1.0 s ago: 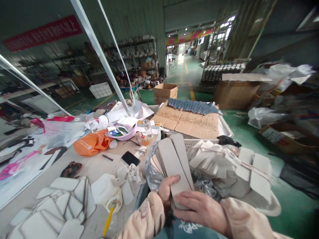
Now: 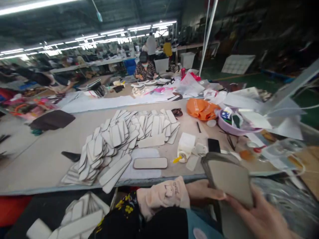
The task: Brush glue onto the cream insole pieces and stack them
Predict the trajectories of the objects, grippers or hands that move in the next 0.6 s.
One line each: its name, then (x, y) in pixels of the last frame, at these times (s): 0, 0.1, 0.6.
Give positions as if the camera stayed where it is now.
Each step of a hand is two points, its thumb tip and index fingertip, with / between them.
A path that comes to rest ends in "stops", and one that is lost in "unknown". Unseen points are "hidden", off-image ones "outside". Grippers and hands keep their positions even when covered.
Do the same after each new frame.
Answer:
stack of grey-cream insole pieces: (229, 185) (200, 176) (135, 175)
left hand: (227, 196)/(239, 195) (196, 182)/(199, 168) (135, 179)/(134, 170)
right hand: (223, 194)/(225, 172) (207, 188)/(204, 168) (146, 174)/(140, 169)

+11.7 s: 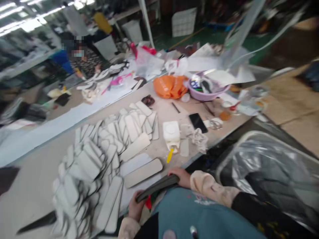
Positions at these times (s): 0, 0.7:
stack of grey-cream insole pieces: (158, 187) (151, 189)
left hand: (146, 196)/(144, 193) (137, 203)/(134, 199)

